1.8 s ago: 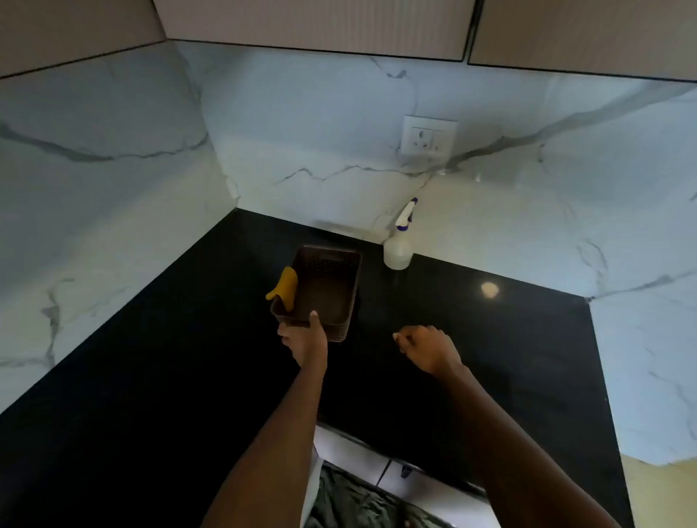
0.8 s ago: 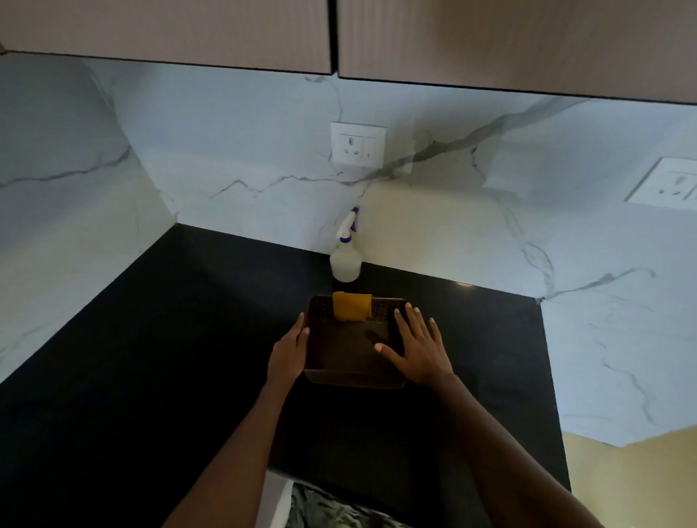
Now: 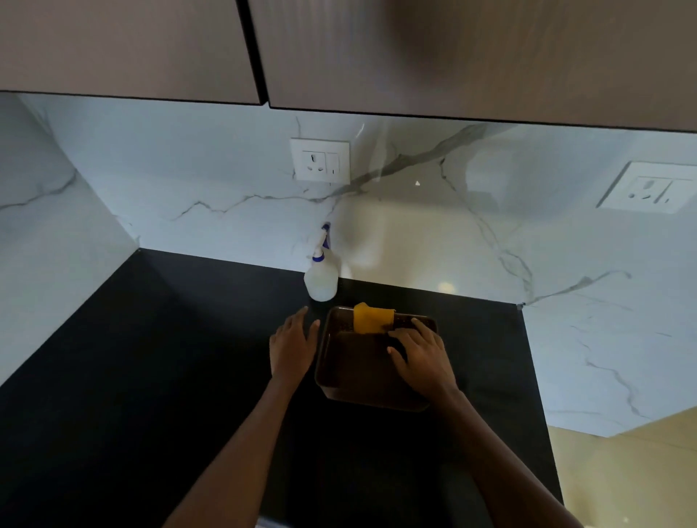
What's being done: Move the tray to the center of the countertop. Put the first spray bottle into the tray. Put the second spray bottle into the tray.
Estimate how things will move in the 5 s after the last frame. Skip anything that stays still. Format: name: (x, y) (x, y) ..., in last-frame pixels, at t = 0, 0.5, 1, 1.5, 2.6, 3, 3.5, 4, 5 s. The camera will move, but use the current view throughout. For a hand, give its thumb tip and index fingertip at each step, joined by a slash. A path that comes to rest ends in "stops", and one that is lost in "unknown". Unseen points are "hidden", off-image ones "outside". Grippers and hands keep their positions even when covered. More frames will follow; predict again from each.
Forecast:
spray bottle with blue collar: (321, 272) (324, 271) (327, 262) (354, 301) (345, 332) stops
left hand: (318, 320)/(304, 307) (327, 255)/(313, 251) (326, 247)/(316, 243) (363, 283)/(344, 275) (345, 381)/(315, 336) (344, 380)/(314, 336) (375, 410)/(358, 372) (455, 523)/(454, 479) outside
right hand: (390, 347)/(391, 330) (379, 332)/(376, 323) (379, 309)/(382, 297) (333, 331)/(363, 294) (334, 358)/(356, 314) (338, 363)/(358, 316) (392, 377)/(409, 346) (506, 523)/(531, 494) outside

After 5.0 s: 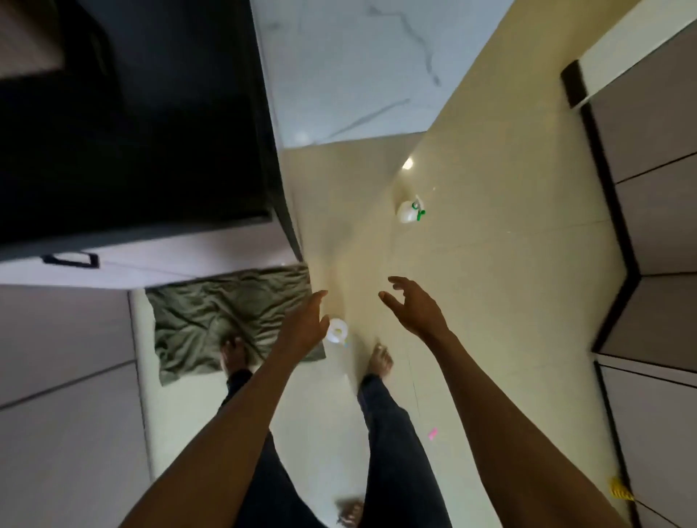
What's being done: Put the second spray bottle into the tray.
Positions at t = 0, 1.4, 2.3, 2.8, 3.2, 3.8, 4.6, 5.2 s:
spray bottle with yellow collar: (337, 331) (349, 301) outside outside outside outside outside outside
left hand: (328, 316)/(325, 289) (336, 313)/(340, 308) outside unknown
right hand: (382, 293)/(391, 281) (379, 314)/(372, 296) outside outside outside outside outside (264, 168)/(256, 176)

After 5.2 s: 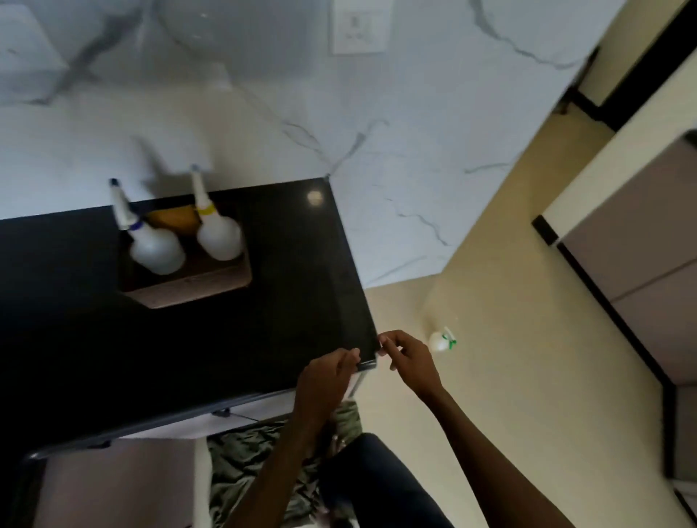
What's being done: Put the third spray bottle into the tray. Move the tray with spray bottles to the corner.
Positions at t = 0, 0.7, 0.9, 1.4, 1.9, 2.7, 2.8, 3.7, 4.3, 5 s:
spray bottle with green trigger: (441, 341) (441, 341) (441, 341) (440, 337) (442, 319) (398, 268) (365, 269) (139, 244) (179, 257) (181, 259)
left hand: (353, 351)/(354, 365) (453, 340)/(441, 324) (442, 343)/(433, 328) (433, 347)/(425, 334) (443, 321)/(438, 310) (394, 254)/(387, 251) (354, 253)/(354, 249) (95, 205)/(89, 201) (152, 237)/(154, 231) (116, 283)/(107, 266)
right hand: (384, 340)/(378, 344) (477, 334)/(478, 332) (459, 340)/(462, 333) (452, 338)/(455, 339) (453, 318)/(452, 317) (421, 233)/(415, 226) (395, 238)/(386, 235) (205, 250)/(201, 249) (218, 264)/(222, 258) (216, 270)/(234, 233)

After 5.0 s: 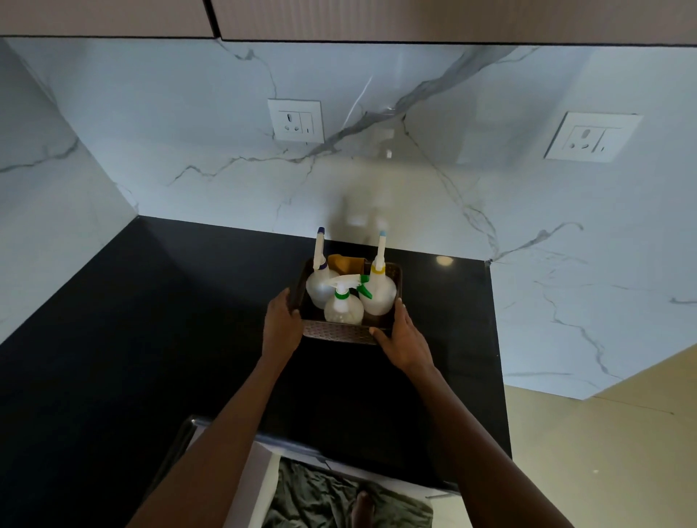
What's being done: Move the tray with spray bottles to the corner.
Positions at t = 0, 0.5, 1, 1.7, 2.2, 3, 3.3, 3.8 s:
brown plastic basket tray: (347, 307) (320, 290) (248, 280) (179, 257) (163, 242) (142, 228) (138, 227) (134, 226)
spray bottle with blue collar: (321, 277) (295, 263) (226, 253) (157, 232) (140, 218) (122, 200) (118, 200) (115, 199)
spray bottle with yellow collar: (378, 285) (348, 272) (277, 263) (206, 241) (186, 226) (166, 212) (162, 212) (158, 211)
spray bottle with green trigger: (343, 305) (314, 290) (238, 279) (164, 252) (144, 235) (123, 220) (119, 219) (116, 218)
left hand: (296, 311)/(293, 294) (270, 306)/(261, 287) (204, 289)/(185, 279) (134, 261)/(116, 256) (116, 245)/(101, 238) (108, 231)/(88, 225) (106, 229)/(83, 224) (102, 228)/(80, 224)
right hand: (373, 329)/(396, 299) (337, 311)/(364, 283) (267, 300)/(289, 274) (189, 268)/(212, 248) (169, 250)/(191, 234) (143, 235)/(169, 221) (135, 234)/(164, 223) (131, 234)/(160, 222)

